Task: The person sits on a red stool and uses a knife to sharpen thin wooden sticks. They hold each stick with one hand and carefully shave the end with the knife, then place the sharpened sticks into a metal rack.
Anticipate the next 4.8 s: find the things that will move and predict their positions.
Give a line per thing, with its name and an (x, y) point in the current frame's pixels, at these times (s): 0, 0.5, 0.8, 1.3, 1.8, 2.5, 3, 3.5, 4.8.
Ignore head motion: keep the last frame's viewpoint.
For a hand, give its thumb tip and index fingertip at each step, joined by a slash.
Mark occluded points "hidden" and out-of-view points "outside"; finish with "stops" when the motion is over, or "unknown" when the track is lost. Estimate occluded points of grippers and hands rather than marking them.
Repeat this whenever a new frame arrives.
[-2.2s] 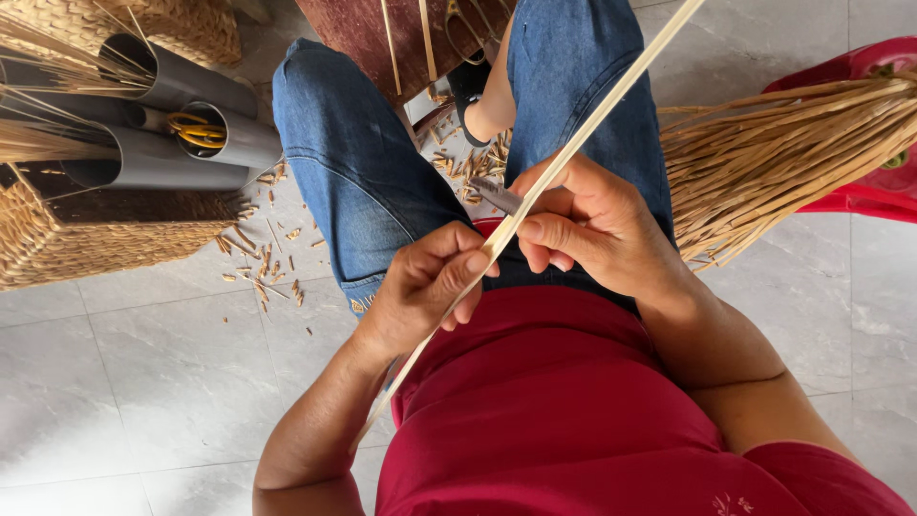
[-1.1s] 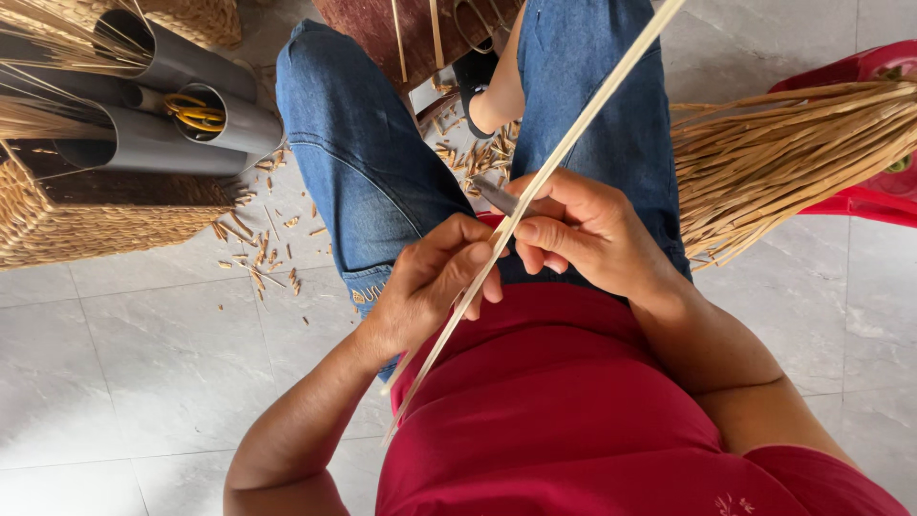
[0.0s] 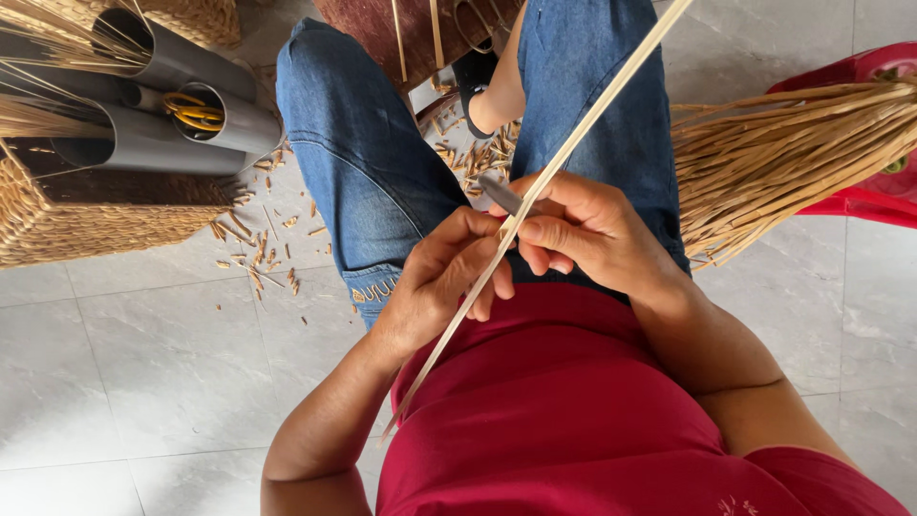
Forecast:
small knife with black handle: (533, 216) (554, 219) (553, 221) (534, 218) (547, 215) (541, 212) (553, 215) (538, 220) (569, 201)
long pale bamboo strip: (524, 209) (531, 208) (524, 209) (522, 204) (520, 212) (513, 220) (503, 234) (508, 219) (459, 289)
left hand: (485, 238)/(505, 241) (486, 256)/(491, 269) (470, 270)/(474, 282) (490, 234)/(506, 231) (480, 259)/(483, 268) (504, 228)/(513, 240) (482, 261)/(487, 275) (496, 228)/(510, 239) (483, 256)/(490, 268)
right hand: (528, 219)/(502, 199) (537, 215)/(509, 196) (542, 207)/(515, 188) (522, 219)/(493, 203) (537, 207)/(505, 190) (537, 214)/(512, 176) (541, 203)/(514, 177) (526, 217)/(501, 188) (560, 180)/(533, 164)

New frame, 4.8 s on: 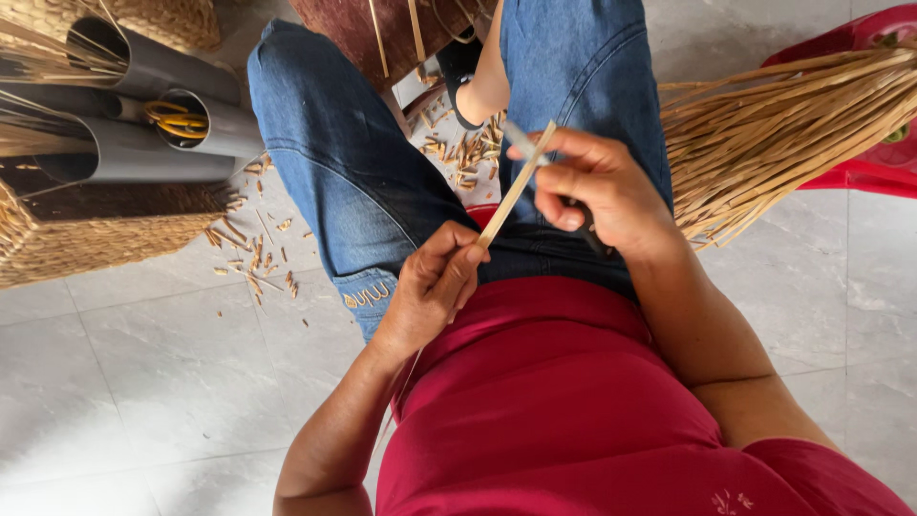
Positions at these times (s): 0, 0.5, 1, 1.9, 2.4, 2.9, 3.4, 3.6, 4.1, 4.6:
small knife with black handle: (559, 192) (576, 164) (653, 116) outside outside outside outside outside outside outside
long pale bamboo strip: (451, 287) (447, 258) (432, 244) (299, 265) (376, 257) (380, 253) stops
thin pale bamboo splint: hidden hidden (542, 220) outside outside hidden hidden hidden hidden hidden
left hand: (474, 253)/(482, 264) (462, 222)/(475, 227) (454, 209)/(461, 202) (272, 210)/(262, 190) (379, 192)/(378, 172) (383, 191)/(382, 172) stops
right hand: (548, 171)/(520, 156) (546, 157)/(534, 141) (634, 100)/(632, 80) outside outside outside outside outside outside outside

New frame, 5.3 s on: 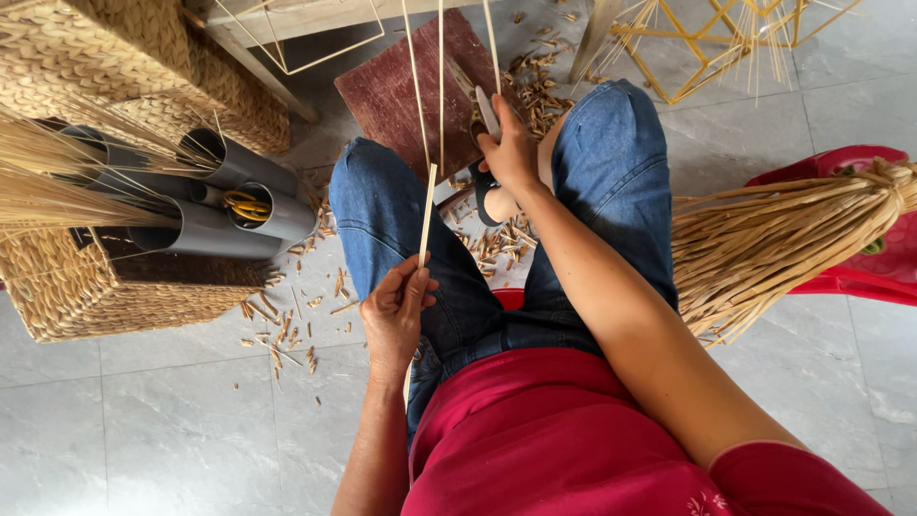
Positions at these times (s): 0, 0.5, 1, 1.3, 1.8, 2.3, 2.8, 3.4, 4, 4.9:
small knife with black handle: (499, 138) (496, 173) (586, 180) (779, 158) (583, 223) (553, 241) (555, 235) (534, 314) (521, 333) (521, 335)
long pale bamboo strip: (414, 327) (411, 318) (468, 291) (600, 223) (231, 262) (372, 313) (399, 309) (389, 299) (381, 291) (378, 285)
thin pale bamboo splint: (491, 43) (425, 169) stops
left hand: (422, 271)/(422, 255) (415, 268)/(421, 252) (475, 283)/(479, 274) (415, 328)/(420, 320) (291, 278)/(282, 266) (438, 300)/(454, 301) (486, 262)/(487, 242) (474, 288)/(475, 271) (465, 303)/(462, 287) (466, 311)/(463, 295)
right hand: (482, 137)/(497, 89) (472, 163)/(480, 128) (565, 166)/(561, 164) (832, 96)/(817, 95) (566, 217)/(546, 187) (519, 241)/(516, 235) (526, 240)/(504, 221) (545, 315)/(499, 256) (528, 333)/(477, 300) (529, 333)/(483, 299)

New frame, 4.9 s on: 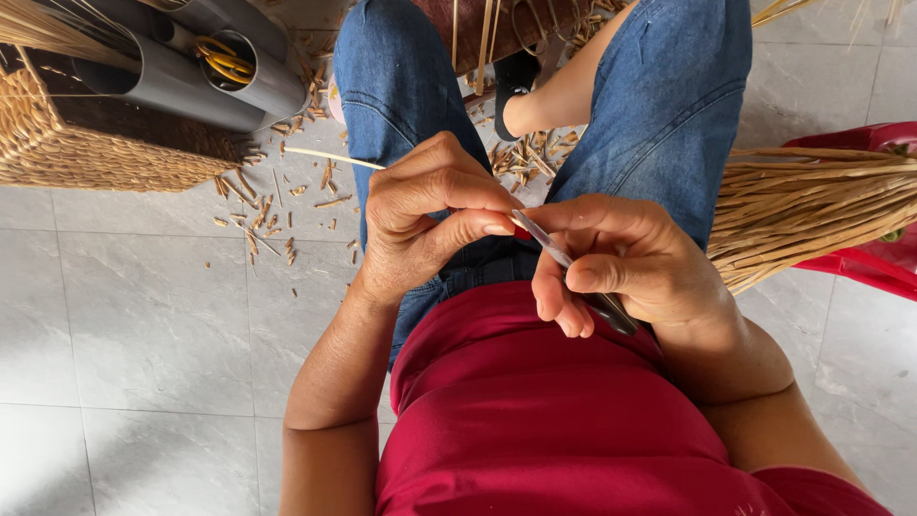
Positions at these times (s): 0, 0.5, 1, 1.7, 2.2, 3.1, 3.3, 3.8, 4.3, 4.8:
small knife with black handle: (573, 269) (570, 268) (570, 267) (565, 258) (565, 252) (568, 248) (567, 246) (563, 245) (562, 232) (560, 236)
long pale bamboo strip: (401, 175) (398, 171) (396, 174) (392, 179) (391, 182) (395, 193) (373, 190) (370, 192) (400, 204) (371, 210)
left hand: (510, 228)/(507, 207) (512, 233)/(507, 209) (517, 231)/(510, 213) (515, 227)/(509, 206) (519, 223)/(513, 206) (519, 215)/(503, 194) (519, 215)/(506, 201) (515, 219)/(504, 203) (504, 203)/(503, 188) (513, 214)/(507, 201)
right hand: (584, 269)/(533, 216) (577, 270)/(534, 222) (579, 267)/(538, 221) (570, 258)/(536, 214) (570, 251)/(539, 211) (576, 245)/(539, 199) (575, 242)/(541, 199) (572, 237)/(547, 212) (562, 225)/(534, 193) (566, 221)/(542, 204)

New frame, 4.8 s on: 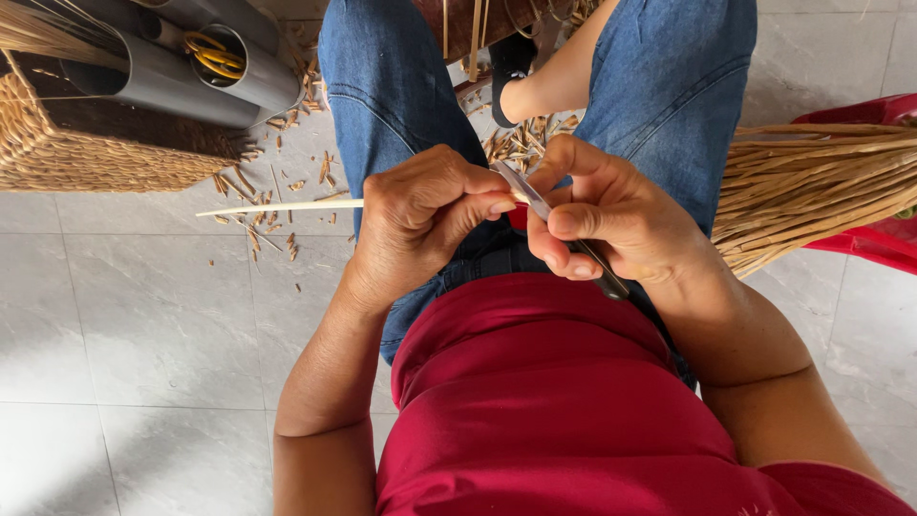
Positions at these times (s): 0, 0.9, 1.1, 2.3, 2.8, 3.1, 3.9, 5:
small knife with black handle: (560, 228) (564, 225) (566, 225) hidden hidden hidden (829, 265) (808, 394)
long pale bamboo strip: (364, 204) (402, 193) (401, 191) (408, 257) (426, 312) (450, 338) (558, 403) (633, 379)
left hand: (511, 206)/(505, 192) (510, 220)/(513, 206) (509, 224)/(513, 206) (495, 448)/(494, 470) (515, 492)/(509, 503) outside/(599, 512) (556, 421)/(547, 377) (558, 370)/(554, 344)
right hand: (566, 213)/(541, 195) (573, 207)/(557, 211) (571, 202)/(555, 206) unknown

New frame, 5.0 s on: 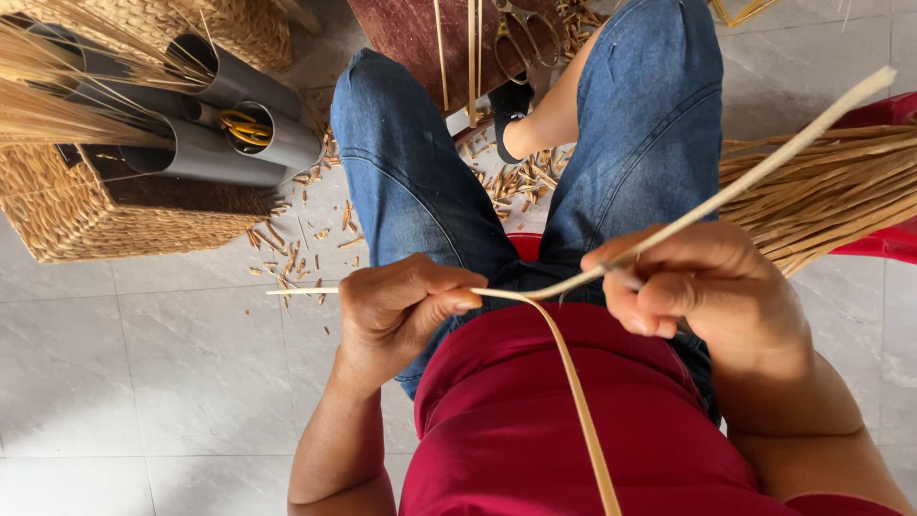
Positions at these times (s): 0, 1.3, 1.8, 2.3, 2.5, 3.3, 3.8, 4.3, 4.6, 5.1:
small knife with black handle: (645, 291) (628, 186) (569, 242) (603, 179) (600, 158) (547, 155) (549, 161) (536, 158) (540, 127) (508, 166)
long pale bamboo strip: (527, 297) (481, 202) (498, 208) (505, 173) (493, 161) (485, 120) (468, 140) (484, 136) (457, 130) (467, 134)
left hand: (475, 296)/(474, 280) (473, 212)/(473, 206) (484, 219)/(486, 208) (475, 184)/(476, 184) (485, 170)/(488, 170) (433, 154)/(439, 152) (460, 149)/(464, 148) (434, 161)/(443, 160) (443, 144)/(449, 142) (442, 155)/(447, 152)
right hand: (654, 292)/(602, 263) (628, 166)/(590, 133) (552, 225)/(518, 186) (600, 156)/(570, 132) (594, 130)/(567, 104) (538, 130)/(512, 116) (527, 141)/(502, 108) (518, 136)/(493, 121) (523, 103)/(501, 87) (483, 149)/(461, 134)

